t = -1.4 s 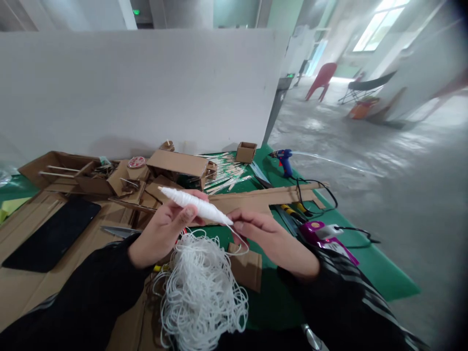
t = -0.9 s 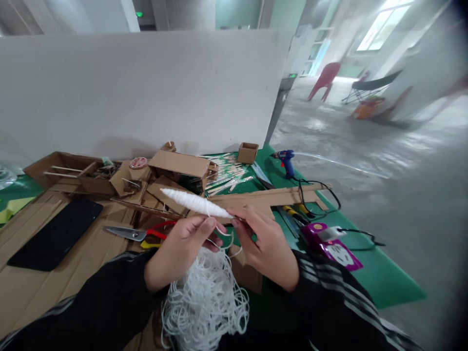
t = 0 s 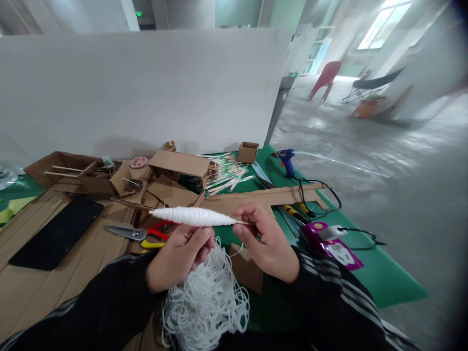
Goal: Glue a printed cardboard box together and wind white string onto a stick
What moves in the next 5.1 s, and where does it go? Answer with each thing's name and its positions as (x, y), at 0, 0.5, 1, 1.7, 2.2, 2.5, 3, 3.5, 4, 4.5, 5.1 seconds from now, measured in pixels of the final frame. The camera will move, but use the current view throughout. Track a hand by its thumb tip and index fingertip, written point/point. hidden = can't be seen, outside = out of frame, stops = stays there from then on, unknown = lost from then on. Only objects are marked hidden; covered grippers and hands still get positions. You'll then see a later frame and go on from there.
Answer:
stick wound with white string: (194, 216) (195, 213) (186, 246) (191, 213) (189, 216) (187, 218) (188, 220) (187, 221) (189, 219) (189, 223) (191, 219)
left hand: (213, 223)/(210, 246) (208, 221)/(213, 233) (208, 228)/(216, 221) (212, 225)/(213, 216) (210, 225)/(211, 216) (211, 226)/(211, 217) (211, 225)/(213, 219) (213, 228)/(217, 222) (212, 227)/(216, 221) (212, 227)/(215, 220) (213, 229)/(214, 218)
right hand: (236, 221)/(236, 223) (239, 223)/(239, 241) (234, 228)/(237, 235) (231, 229)/(232, 239) (233, 228)/(231, 237) (233, 230)/(232, 237) (234, 228)/(232, 236) (230, 234)/(230, 239) (229, 234)/(232, 236) (233, 230)/(233, 237) (231, 232)/(234, 233)

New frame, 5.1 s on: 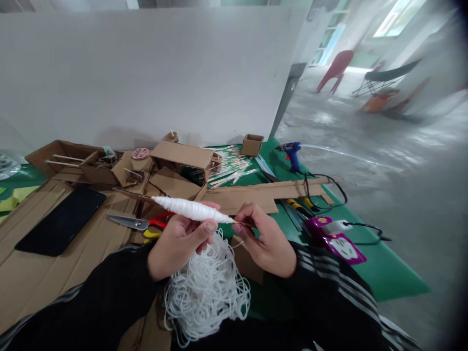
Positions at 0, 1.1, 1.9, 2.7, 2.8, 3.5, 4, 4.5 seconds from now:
stick wound with white string: (194, 210) (191, 215) (190, 215) (188, 218) (187, 218) (185, 218) (152, 213) (119, 291)
loose bundle of white string: (208, 288) (208, 288) (208, 288) (208, 288) (208, 288) (208, 288) (208, 288) (188, 290)
left hand: (217, 219)/(217, 209) (220, 226)/(219, 214) (222, 228)/(219, 215) (221, 231)/(219, 217) (220, 230)/(219, 217) (220, 228)/(218, 217) (197, 219)/(200, 206) (177, 265)/(181, 251)
right hand: (235, 223)/(237, 224) (235, 226)/(236, 225) (235, 224)/(235, 231) (236, 224)/(235, 231) (235, 226)/(233, 226) (233, 229)/(231, 222) (220, 256)/(218, 231) (192, 316)/(185, 244)

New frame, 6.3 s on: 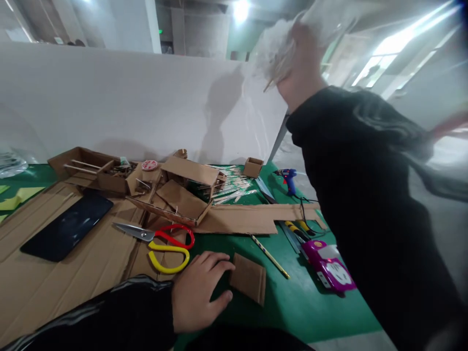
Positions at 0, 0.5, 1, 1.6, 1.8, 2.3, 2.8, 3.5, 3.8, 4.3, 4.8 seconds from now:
loose bundle of white string: (238, 159) (215, 149) (220, 158) (227, 161) stops
printed cardboard box: (177, 206) (177, 206) (180, 205) (200, 195) (204, 200) (201, 213) (205, 224) (207, 241) (206, 251) (203, 253) (203, 255)
left hand: (231, 294)/(237, 272) (171, 223)/(176, 204) (173, 211)/(178, 208) (187, 194)/(189, 188) (187, 195)/(191, 188) (189, 199)/(196, 192) (195, 214)/(189, 180) (203, 230)/(203, 187) (206, 242)/(207, 211) (208, 237)/(203, 215) (203, 243)/(202, 220)

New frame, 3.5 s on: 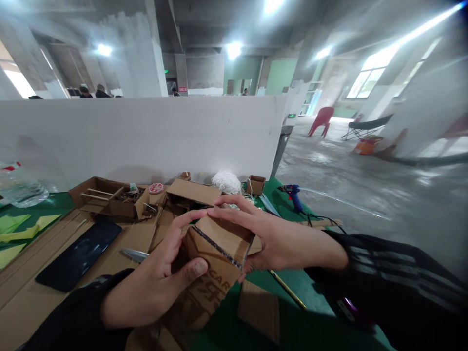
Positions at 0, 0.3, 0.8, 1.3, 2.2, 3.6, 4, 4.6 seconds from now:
printed cardboard box: (208, 268) (208, 280) (204, 282) (205, 284) (212, 294) (208, 280) (223, 279) (219, 263)
left hand: (203, 257)/(202, 214) (206, 270)/(207, 238) (209, 265)/(204, 242) (205, 271)/(204, 247) (219, 278)/(219, 251) (200, 234)/(197, 217) (201, 234)/(196, 216) (216, 247)/(191, 213)
right hand: (236, 278)/(205, 211) (238, 292)/(202, 222) (238, 290)/(229, 268) (275, 271)/(274, 280) (259, 271)/(253, 274) unknown

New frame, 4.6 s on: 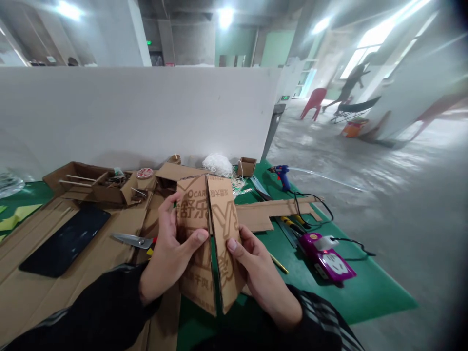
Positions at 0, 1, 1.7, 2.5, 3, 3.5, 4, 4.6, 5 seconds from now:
printed cardboard box: (208, 239) (219, 227) (225, 218) (219, 231) (222, 230) (219, 233) stops
left hand: (204, 223)/(178, 193) (211, 239)/(209, 223) (201, 246)/(212, 250) (188, 233)/(190, 245) (187, 213)/(181, 205) (179, 229)/(184, 223) (184, 238)/(183, 226) (186, 243)/(184, 224) (190, 241)/(184, 224)
right hand: (227, 240)/(223, 227) (234, 230)/(231, 222) (237, 236)/(240, 220) (252, 238)/(266, 192) (247, 237)/(245, 212) (243, 246)/(242, 216) (246, 245)/(244, 216) stops

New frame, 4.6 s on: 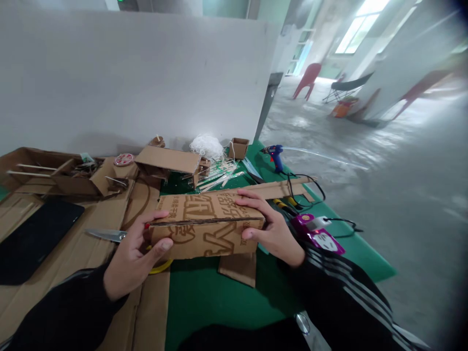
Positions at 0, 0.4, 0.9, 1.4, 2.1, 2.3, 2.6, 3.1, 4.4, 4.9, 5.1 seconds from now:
blue hot glue gun: (274, 154) (274, 154) (274, 154) (274, 154) (274, 154) (274, 154) (274, 154) (274, 154) (275, 153) (280, 142) (300, 118)

